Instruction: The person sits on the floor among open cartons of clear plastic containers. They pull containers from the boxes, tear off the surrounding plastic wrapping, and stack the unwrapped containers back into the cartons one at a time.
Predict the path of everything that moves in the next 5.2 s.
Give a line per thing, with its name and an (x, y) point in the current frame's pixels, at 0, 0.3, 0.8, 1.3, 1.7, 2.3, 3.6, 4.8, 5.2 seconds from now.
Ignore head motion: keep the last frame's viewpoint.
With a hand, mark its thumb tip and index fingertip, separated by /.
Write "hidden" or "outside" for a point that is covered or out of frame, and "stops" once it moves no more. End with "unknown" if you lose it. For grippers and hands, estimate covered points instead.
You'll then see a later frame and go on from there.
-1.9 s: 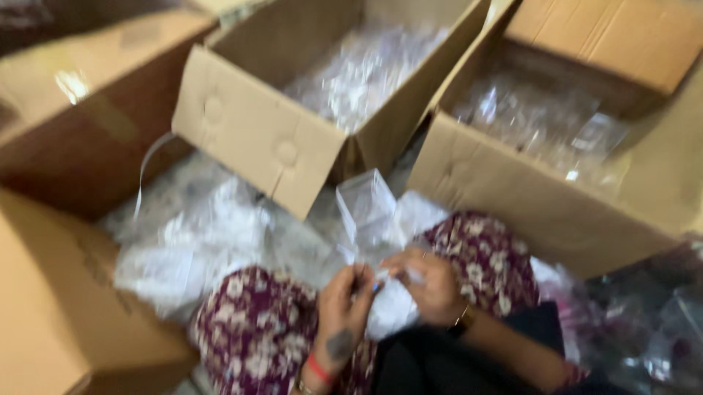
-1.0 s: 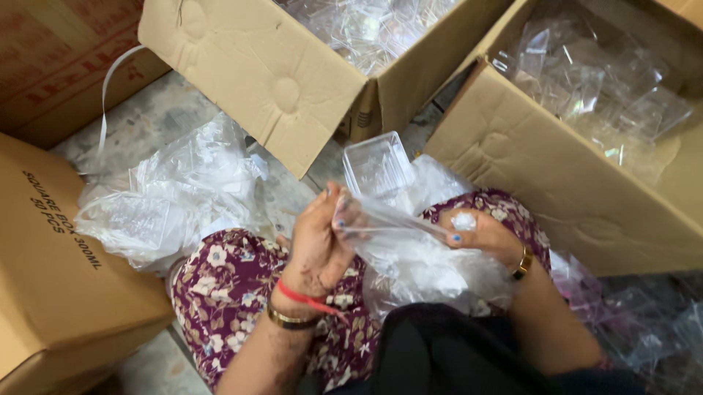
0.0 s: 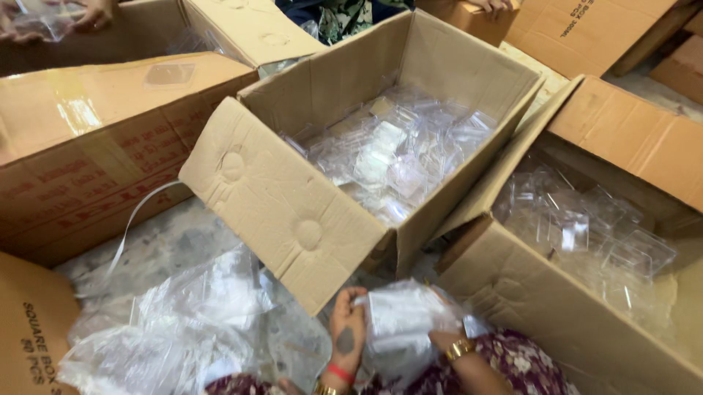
bunch of thin plastic bags: (404, 349) outside outside (445, 384) outside outside (419, 374) (455, 325) (423, 333)
clear square plastic container: (398, 313) (405, 343) outside (187, 274) hidden hidden hidden hidden hidden
clear square plastic container: hidden hidden (392, 318) (392, 318) (392, 318) (392, 318) (391, 314) (358, 299) (124, 339)
clear plastic bag: (401, 324) (408, 363) outside (192, 286) hidden hidden hidden hidden hidden
clear plastic bag: hidden hidden hidden hidden hidden hidden (400, 333) (371, 322) (166, 316)
left hand: (358, 304)/(360, 289) (367, 305)/(371, 305) outside/(389, 371) (183, 280)/(154, 299) (394, 386)/(382, 341) (395, 348)/(393, 350) (364, 296)/(355, 293) (338, 303)/(327, 272) (106, 339)/(60, 382)
right hand: (411, 295)/(406, 287) (429, 305)/(421, 300) (463, 320)/(465, 313) (465, 335)/(458, 327) (450, 354)/(435, 353) (424, 346)/(414, 341) (414, 294)/(405, 278) (490, 283)/(490, 274) (469, 283)/(467, 279)

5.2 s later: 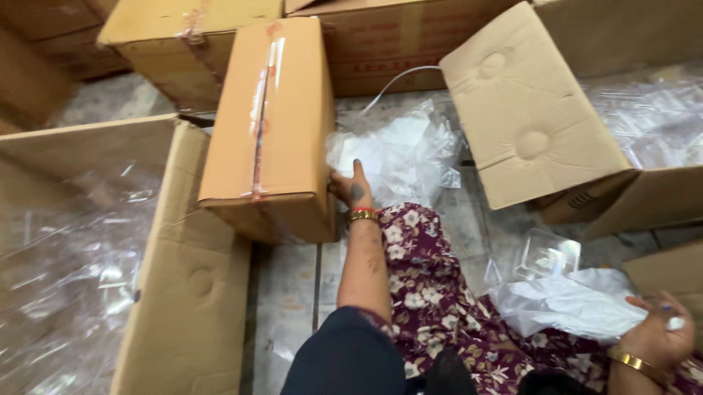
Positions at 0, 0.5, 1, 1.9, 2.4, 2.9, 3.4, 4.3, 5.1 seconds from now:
bunch of thin plastic bags: (571, 304) (554, 315) (561, 321) (549, 308) (550, 324) (559, 318) (524, 320) (525, 328) (545, 310)
clear square plastic container: (549, 258) (549, 258) (549, 258) (549, 258) (549, 258) (549, 258) (549, 258) (549, 269) (457, 201)
clear plastic bag: hidden hidden hidden hidden hidden hidden (552, 272) (544, 283) (410, 182)
left hand: (355, 150)/(323, 162) (528, 205)/(514, 175) (550, 279)/(550, 259) (536, 255)/(542, 250) (544, 269)/(540, 273) (544, 257)/(549, 262) (520, 242)/(521, 235) (523, 238)/(522, 236) (440, 199)/(441, 199)
right hand: (668, 293)/(668, 289) (615, 280)/(602, 267) (602, 284)/(580, 268) (580, 286)/(572, 276) (577, 290)/(566, 288) (600, 288)/(580, 285) (592, 256)/(602, 254) (566, 249)/(563, 239) (630, 272)/(637, 272)

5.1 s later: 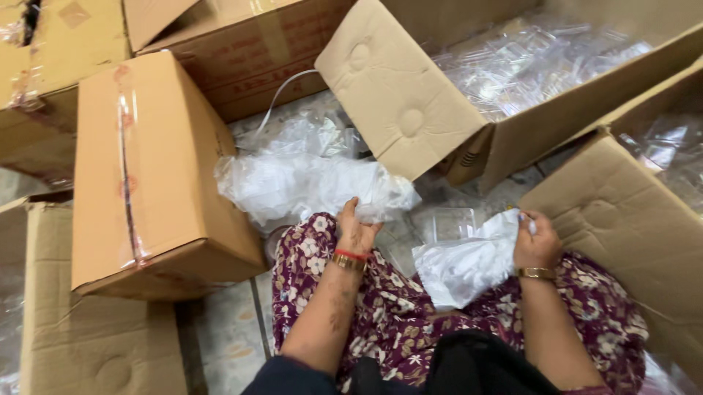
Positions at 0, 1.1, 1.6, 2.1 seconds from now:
bunch of thin plastic bags: (470, 263) (454, 273) (451, 277) (469, 267)
clear plastic bag: (319, 189) (277, 180) stops
left hand: (354, 194)/(358, 193) (447, 232)/(444, 221) (436, 216)/(438, 223) (419, 204)/(421, 204)
right hand: (520, 207)/(526, 205) (487, 222)/(464, 213) (480, 237)/(470, 236) (490, 213)/(475, 214)

